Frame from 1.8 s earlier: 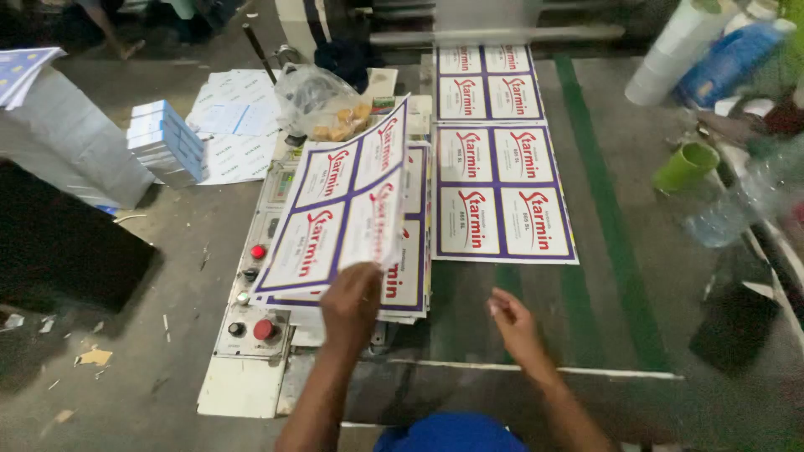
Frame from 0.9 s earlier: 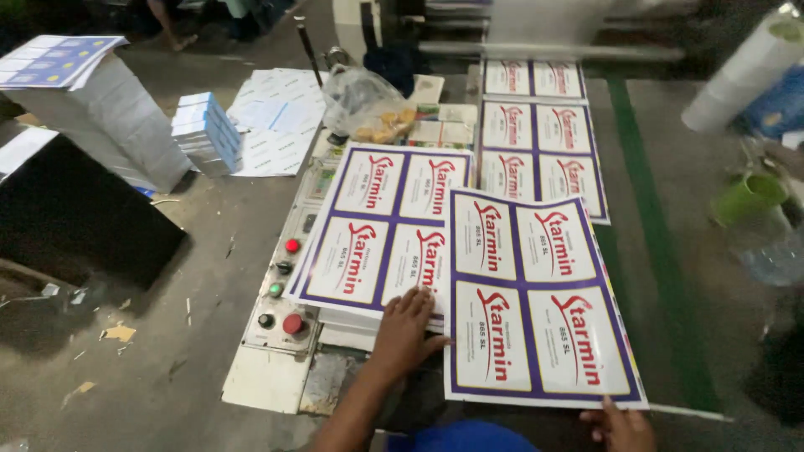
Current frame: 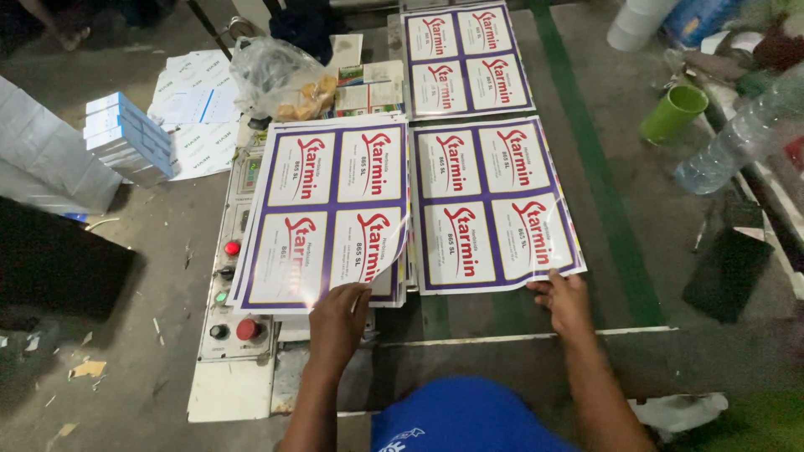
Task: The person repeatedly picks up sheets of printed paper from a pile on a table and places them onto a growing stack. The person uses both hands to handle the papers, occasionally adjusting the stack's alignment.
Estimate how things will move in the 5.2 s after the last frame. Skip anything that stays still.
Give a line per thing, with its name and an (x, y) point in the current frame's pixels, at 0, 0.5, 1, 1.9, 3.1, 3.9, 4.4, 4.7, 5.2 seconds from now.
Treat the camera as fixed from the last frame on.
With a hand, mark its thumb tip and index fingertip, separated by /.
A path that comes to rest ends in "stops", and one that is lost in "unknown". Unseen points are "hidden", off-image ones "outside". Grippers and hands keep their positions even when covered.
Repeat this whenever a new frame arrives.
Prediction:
Starmin label sheet: (490, 198) (484, 148) (484, 148) (484, 148) (484, 148) hidden hidden hidden hidden
Starmin label sheet: (332, 207) (355, 220) (411, 247) (506, 232) (493, 78) stops
Starmin label sheet: hidden (294, 220) (294, 220) (365, 192) (466, 225) (530, 244) (513, 216) (490, 62) (490, 62)
Starmin label sheet: hidden hidden hidden hidden (325, 204) (333, 197) (360, 204) (368, 215) (404, 237)
left hand: (367, 293)/(364, 289) (412, 309)/(409, 301) (433, 318)/(430, 304) (372, 281)/(370, 277) (420, 303)/(417, 293) (357, 268)/(354, 267) (382, 283)/(380, 278) (415, 305)/(413, 300) (482, 332)/(479, 316)
right hand: (553, 270)/(547, 265) (503, 295)/(497, 286) (509, 315)/(501, 313) (572, 322)/(568, 317) (534, 319)/(524, 316) (603, 355)/(596, 349) (571, 305)/(566, 304) (563, 315)/(558, 306) (498, 324)/(488, 323)

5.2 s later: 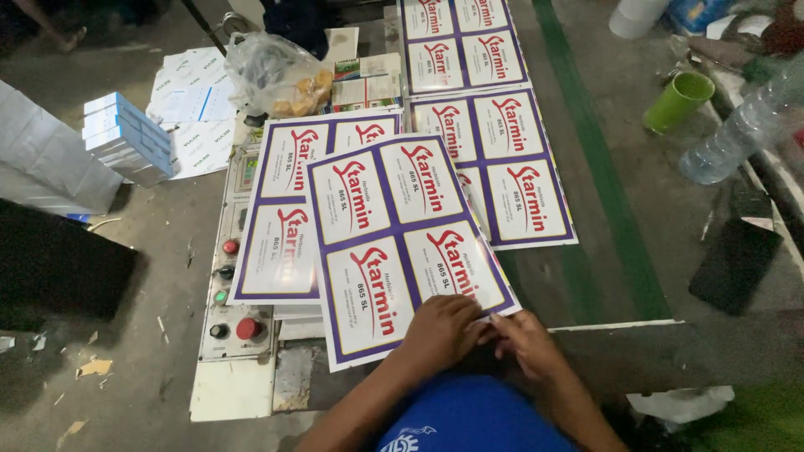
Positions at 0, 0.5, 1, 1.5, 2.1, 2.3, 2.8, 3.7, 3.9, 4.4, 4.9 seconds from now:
Starmin label sheet: (400, 231) (482, 242) (513, 245) (502, 223) (486, 71) stops
Starmin label sheet: (295, 203) (295, 203) (345, 187) (349, 188) (395, 223) (402, 232) (459, 232) (509, 241) (510, 226) (501, 169) (501, 169)
Starmin label sheet: hidden hidden hidden hidden (321, 192) (321, 192) (321, 192) (359, 180) (376, 187) (408, 215) (436, 232)
left hand: (479, 326)/(476, 310) (381, 304)/(370, 274) (357, 276)/(354, 272) (374, 272)/(371, 270) (456, 313)/(453, 308) (484, 329)/(479, 315) (383, 292)/(369, 269) (369, 275)/(367, 271) (391, 281)/(389, 275) (447, 312)/(445, 306) (460, 321)/(460, 302)
right hand: (496, 317)/(486, 316) (576, 334)/(568, 329) (600, 352)/(592, 347) (581, 315)/(577, 309) (508, 324)/(497, 312) (501, 318)/(488, 323) (561, 324)/(554, 318) (594, 348)/(587, 342) (584, 324)/(577, 317) (537, 317)/(527, 307) (517, 324)/(510, 321)

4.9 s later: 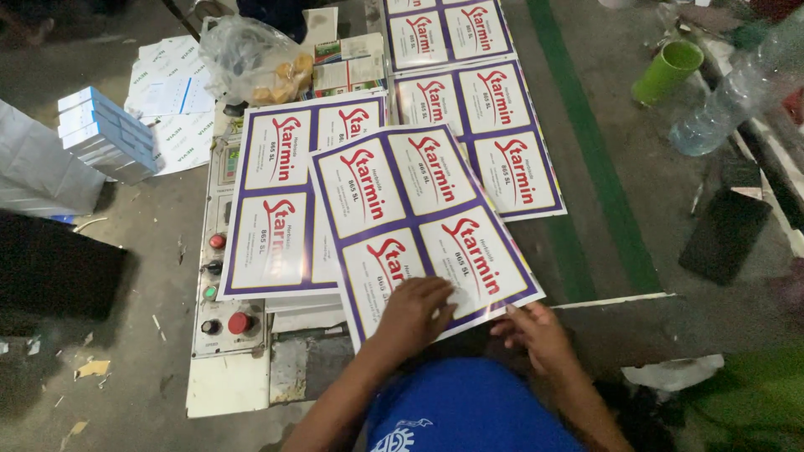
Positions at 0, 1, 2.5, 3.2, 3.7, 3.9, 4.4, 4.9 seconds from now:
Starmin label sheet: (415, 223) (501, 235) (461, 43) stops
Starmin label sheet: (304, 191) (317, 180) (447, 227) (503, 240) (487, 225) (483, 205) (524, 18) (524, 18)
Starmin label sheet: hidden hidden (311, 188) (314, 188) (319, 187) (339, 199) (349, 191) (355, 194)
black smartphone: (725, 236) (725, 236) (725, 236) (725, 236) (725, 236) (725, 236) (743, 224) (738, 208)
left hand: (452, 309)/(451, 290) (341, 254)/(339, 250) (382, 280)/(377, 264) (342, 267)/(339, 264) (357, 272)/(356, 267) (370, 274)/(368, 268) (379, 282)/(375, 275) (386, 288)/(384, 279)
right hand: (510, 309)/(503, 306) (594, 333)/(587, 330) (545, 308)/(540, 304) (600, 333)/(594, 330) (579, 313)/(574, 311) (568, 284)/(562, 282) (732, 216)/(795, 218) (693, 218)/(779, 214)

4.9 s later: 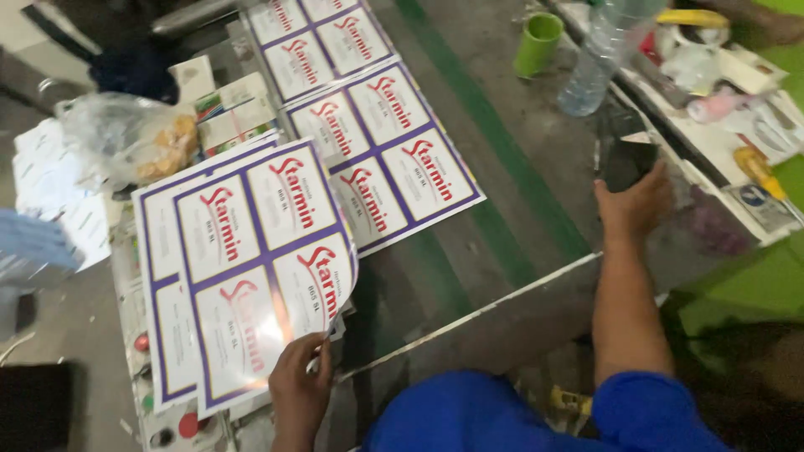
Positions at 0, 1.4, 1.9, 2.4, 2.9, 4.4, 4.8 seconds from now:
Starmin label sheet: (265, 259) (415, 230) (431, 224) (381, 173) (325, 35) stops
Starmin label sheet: (166, 282) (166, 282) (243, 244) (217, 262) (222, 263) (442, 207) (420, 190)
left hand: (326, 344)/(321, 337) (329, 325)/(312, 304) (304, 321)/(298, 318) (289, 335)/(283, 334) (296, 341)/(291, 336) (281, 329)/(274, 329) (280, 335)/(275, 334)
right hand: (599, 182)/(666, 161) (509, 298)/(500, 298) (517, 293)/(510, 290) (462, 221)/(457, 219) (446, 210)/(443, 208) (510, 273)/(505, 271) (503, 254)/(497, 254)

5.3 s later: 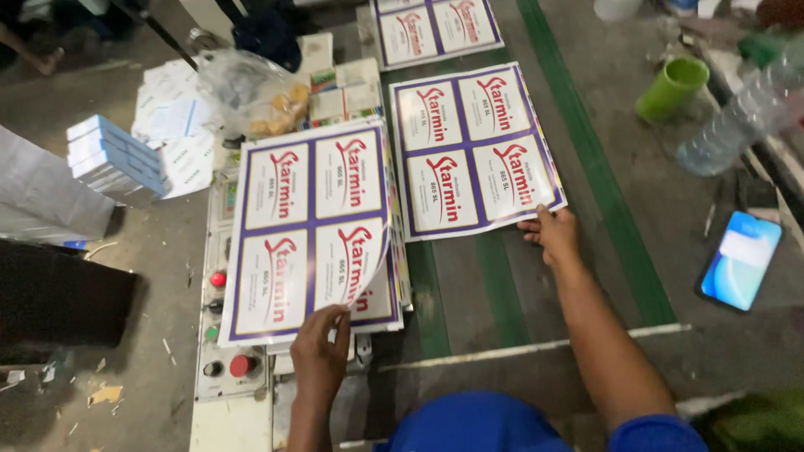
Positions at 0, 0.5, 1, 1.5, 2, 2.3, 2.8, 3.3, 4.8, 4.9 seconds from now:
Starmin label sheet: (469, 146) (409, 12) (409, 12) (409, 12) (409, 12) (409, 12) (409, 12) (409, 12) hidden hidden
Starmin label sheet: (310, 226) (293, 212) (344, 237) (440, 218) (420, 165) (412, 123) stops
Starmin label sheet: hidden (255, 244) (255, 244) (255, 244) (261, 233) (255, 229) (270, 265) (358, 268) (428, 135) (428, 135)
Starmin label sheet: hidden hidden hidden hidden hidden hidden hidden (270, 236) (291, 223) (313, 230)
left hand: (346, 317)/(342, 309) (319, 298)/(311, 294) (453, 317)/(450, 301) (368, 326)/(358, 302) (368, 330)/(359, 308) (354, 320)/(352, 312) (313, 291)/(311, 286) (442, 333)/(442, 313) (359, 315)/(355, 308) (399, 321)/(395, 314)
right hand: (539, 205)/(533, 202) (516, 181)/(514, 177) (471, 292)/(462, 290) (572, 272)/(566, 268) (535, 216)/(531, 211) (531, 220)/(530, 211) (501, 289)/(494, 276) (486, 304)/(478, 301) (501, 267)/(494, 257) (475, 294)/(467, 281)

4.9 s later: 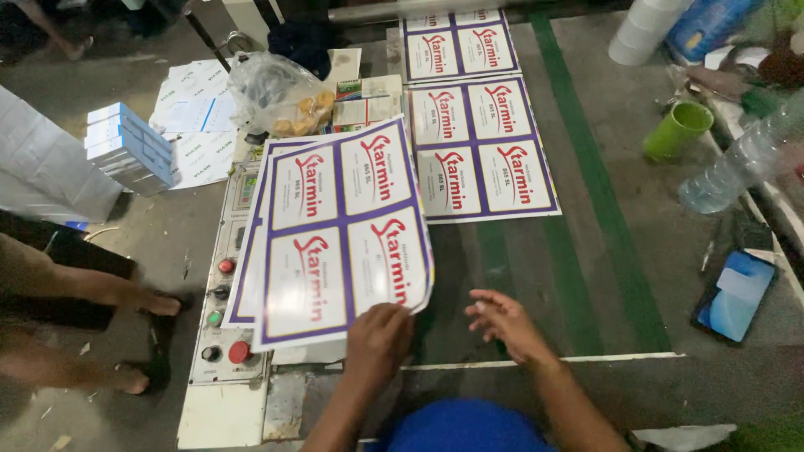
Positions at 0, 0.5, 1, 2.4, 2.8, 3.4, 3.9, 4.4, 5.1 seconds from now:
Starmin label sheet: (343, 223) (433, 242) (505, 240) (470, 92) (470, 92) (470, 92) (470, 92) (470, 92) hidden
Starmin label sheet: (258, 226) (258, 226) (326, 219) (386, 261) (471, 255) (497, 251) (486, 207) stops
Starmin label sheet: hidden hidden hidden (318, 238) (318, 238) (337, 232) (330, 234) (383, 265) (509, 257)
left hand: (409, 321)/(406, 314) (417, 331)/(418, 314) (378, 324)/(375, 309) (467, 361)/(464, 343) (385, 333)/(376, 306) (358, 310)/(352, 308) (342, 308)/(340, 298) (469, 355)/(466, 338) (362, 332)/(360, 305)
right hand: (481, 305)/(474, 293) (530, 314)/(524, 311) (591, 322)/(590, 319) (488, 331)/(477, 322) (578, 331)/(576, 317) (589, 330)/(587, 319) (590, 309)/(598, 298) (480, 339)/(471, 340) (606, 347)/(603, 338)

